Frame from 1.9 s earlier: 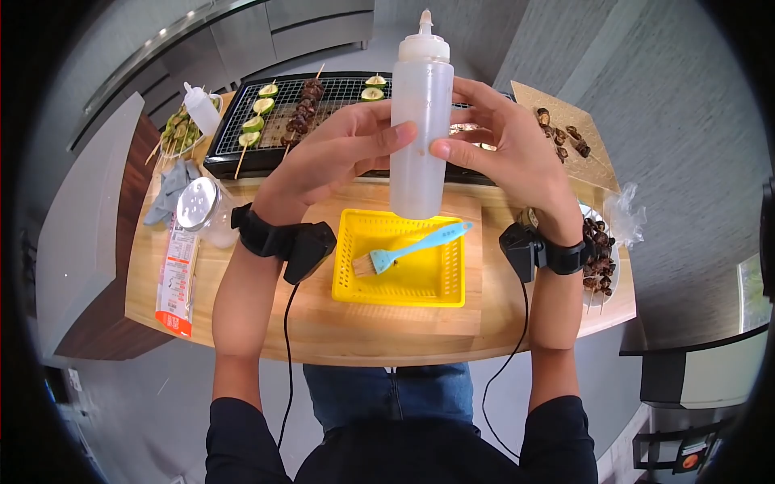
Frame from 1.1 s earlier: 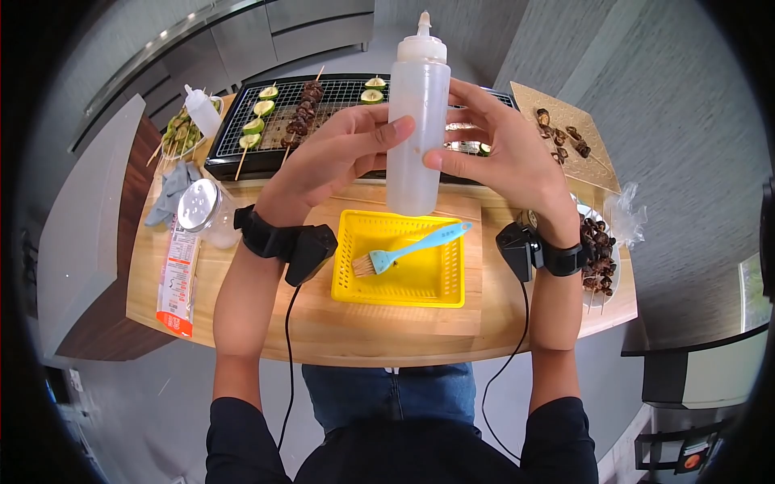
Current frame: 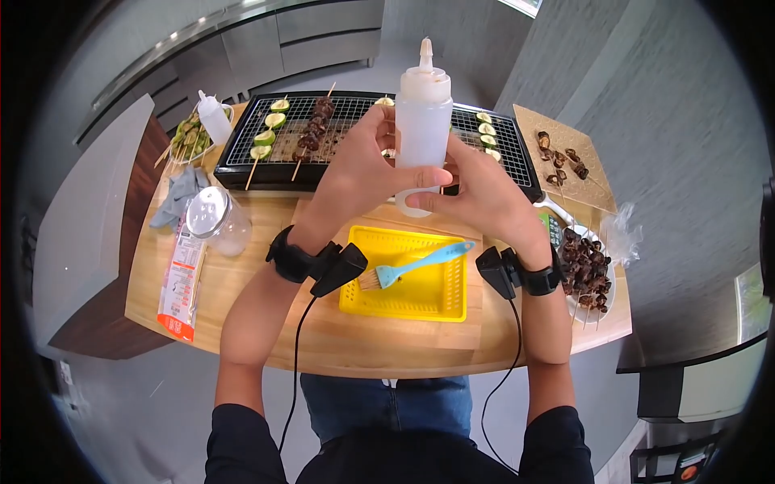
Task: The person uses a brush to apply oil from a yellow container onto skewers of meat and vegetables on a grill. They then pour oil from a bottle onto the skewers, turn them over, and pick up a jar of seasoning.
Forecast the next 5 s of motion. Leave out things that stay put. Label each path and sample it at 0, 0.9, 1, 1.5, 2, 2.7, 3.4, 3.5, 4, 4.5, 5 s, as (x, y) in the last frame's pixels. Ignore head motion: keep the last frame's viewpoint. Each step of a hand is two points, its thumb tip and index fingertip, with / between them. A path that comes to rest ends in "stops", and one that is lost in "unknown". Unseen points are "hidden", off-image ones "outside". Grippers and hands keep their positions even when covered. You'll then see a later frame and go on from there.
translucent squeeze bottle with orange label: (423, 136) (429, 124) (427, 127) (429, 129) (436, 131) (431, 138) (480, 119) (480, 119) (451, 127) (439, 138) (443, 136)
left hand: (446, 178)/(415, 127) (429, 158)/(418, 116) (431, 167)/(424, 125) (434, 161)/(424, 125) (430, 139)/(428, 117) (427, 140)/(423, 115) (376, 180)/(359, 196) (375, 180)/(363, 197) (373, 181)/(355, 198) stops
right hand: (412, 202)/(423, 149) (430, 171)/(427, 122) (427, 175)/(423, 127) (424, 186)/(426, 131) (437, 188)/(436, 137) (428, 198)/(423, 146) (486, 161)/(498, 120) (487, 160)/(498, 120) (476, 136)/(486, 116) (462, 142)/(473, 123) (464, 138)/(479, 119)

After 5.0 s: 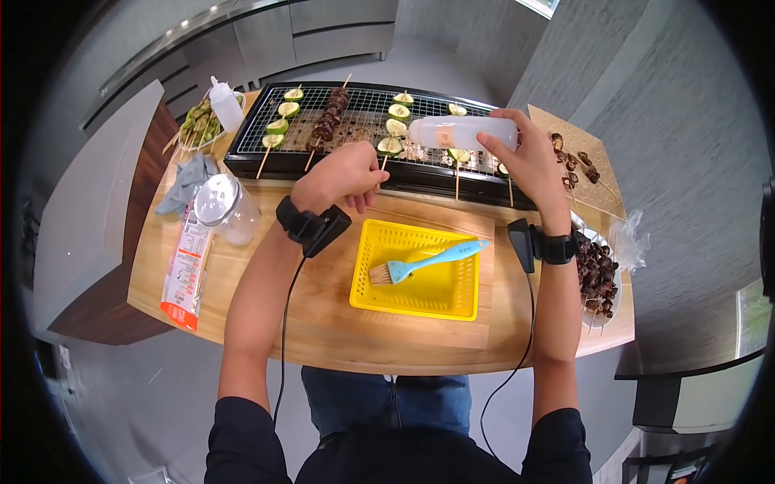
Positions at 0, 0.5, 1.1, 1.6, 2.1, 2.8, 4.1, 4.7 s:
translucent squeeze bottle with orange label: (461, 133) (463, 124) (453, 108) (476, 106) (510, 115) (513, 119) (555, 127) (564, 141)
right hand: (483, 136)/(497, 118) (483, 128)/(500, 115) (478, 135)/(484, 102) (497, 127)/(504, 98) (531, 123)/(543, 102) (540, 118)/(551, 100) (585, 118)/(593, 107) (595, 124)/(601, 114)

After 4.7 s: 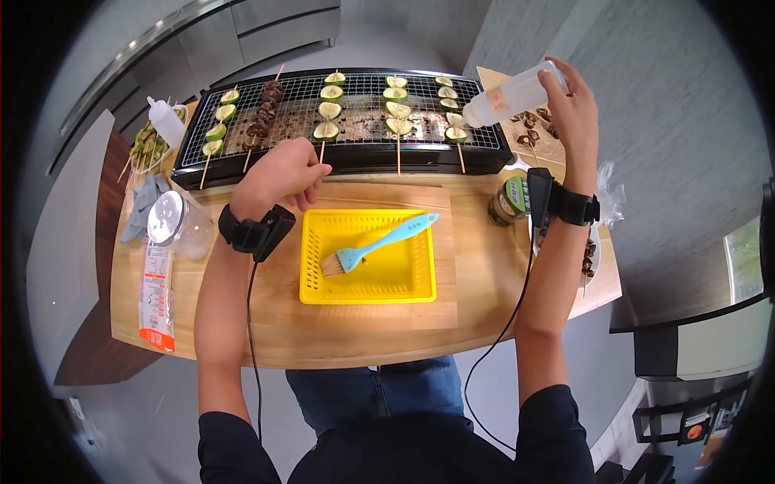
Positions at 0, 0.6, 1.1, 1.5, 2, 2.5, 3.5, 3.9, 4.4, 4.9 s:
translucent squeeze bottle with orange label: (512, 96) (509, 86) (502, 77) (485, 79) (456, 67) (417, 65) (364, 83) (379, 80) (391, 72) (402, 68)
dark meat skewer: (263, 115) (263, 115) (263, 115) (263, 115) (263, 115) (265, 111) (317, 87) (321, 88) stops
left hand: (329, 170)/(310, 190) (328, 168)/(308, 191) (330, 169)/(310, 189) (330, 169)/(310, 190) (251, 136)/(236, 159) (249, 166)/(241, 177) (269, 129)/(271, 145) (272, 132)/(274, 146) stops
right hand: (544, 73)/(551, 63) (537, 71)/(551, 60) (525, 71)/(541, 60) (505, 85)/(519, 65) (486, 76)/(500, 50) (466, 72)/(473, 48) (431, 69)/(432, 41) (442, 68)/(443, 41) (452, 62)/(457, 38) (461, 59)/(467, 35)

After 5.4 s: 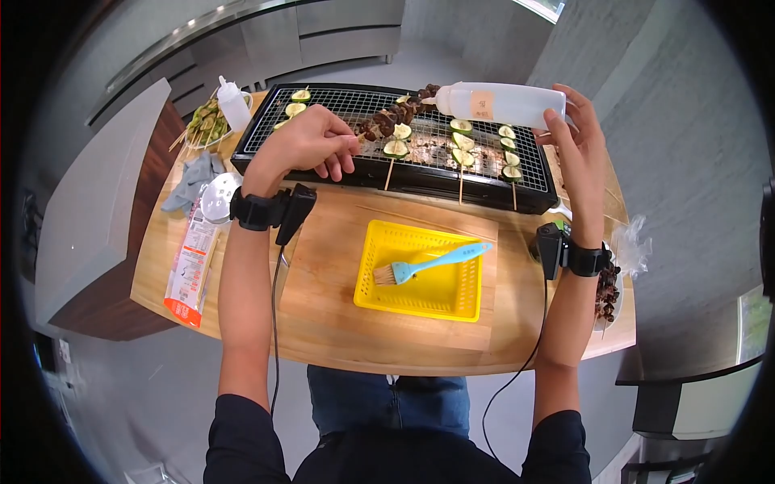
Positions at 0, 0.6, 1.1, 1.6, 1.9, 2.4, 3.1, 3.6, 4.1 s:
translucent squeeze bottle with orange label: (498, 104) (513, 104) (506, 106) (521, 99) (515, 103) (509, 104) (505, 103) (500, 108) (497, 102)
right hand: (548, 110)/(553, 89) (559, 111)/(567, 92) (550, 112)/(559, 90) (564, 110)/(574, 91) (558, 111)/(569, 91) (553, 111)/(564, 90) (551, 111)/(561, 90) (544, 113)/(554, 90) (548, 109)/(557, 86)

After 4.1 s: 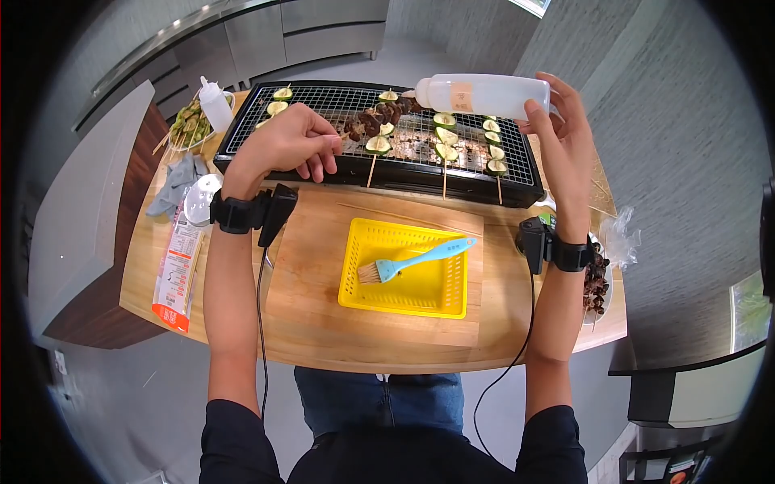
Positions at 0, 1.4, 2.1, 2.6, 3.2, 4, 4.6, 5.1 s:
translucent squeeze bottle with orange label: (480, 96) (478, 105) (470, 110) (463, 102) (462, 113) (461, 110) (481, 134) (478, 155)
dark meat skewer: (387, 113) (388, 116) (388, 119) (389, 121) (381, 118) (310, 113) (317, 121) (314, 113)
right hand: (532, 102)/(541, 78) (529, 105)/(537, 80) (521, 107)/(526, 80) (518, 105)/(526, 76) (513, 109)/(519, 80) (511, 106)/(518, 80) (527, 101)/(524, 86) (511, 109)/(505, 98)

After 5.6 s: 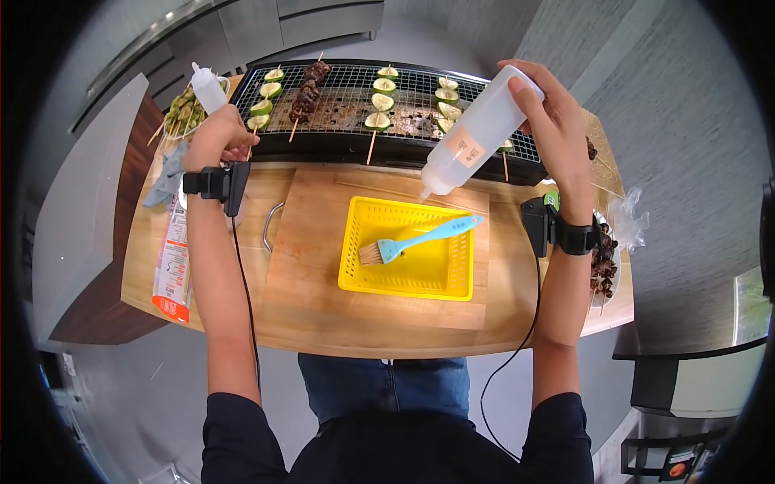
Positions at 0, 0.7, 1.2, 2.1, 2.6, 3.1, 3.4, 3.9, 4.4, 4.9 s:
translucent squeeze bottle with orange label: (481, 131) (485, 124) (488, 82) (482, 79) (494, 76) (512, 72) (523, 70) (529, 66) (486, 74) (471, 78)
skewer of green zucchini slices: (266, 99) (261, 75) (371, 64) (396, 81) (400, 80) (401, 82) (400, 82) (388, 73) (393, 79) (387, 82)
left hand: (253, 136)/(241, 142) (249, 112)/(248, 122) (318, 112)/(317, 120) (341, 121)/(338, 128) (339, 121)/(336, 127) (337, 120)/(334, 128) (336, 120)/(335, 127) (334, 110)/(332, 126) (339, 110)/(339, 128) (340, 111)/(339, 128)
right hand: (514, 82)/(506, 71) (524, 78)/(516, 67) (556, 67)/(547, 54) (552, 68)/(546, 54) (560, 67)/(558, 54) (573, 67)/(575, 58) (580, 69)/(584, 61) (585, 70)/(592, 62) (559, 69)/(554, 52) (541, 70)/(536, 51)

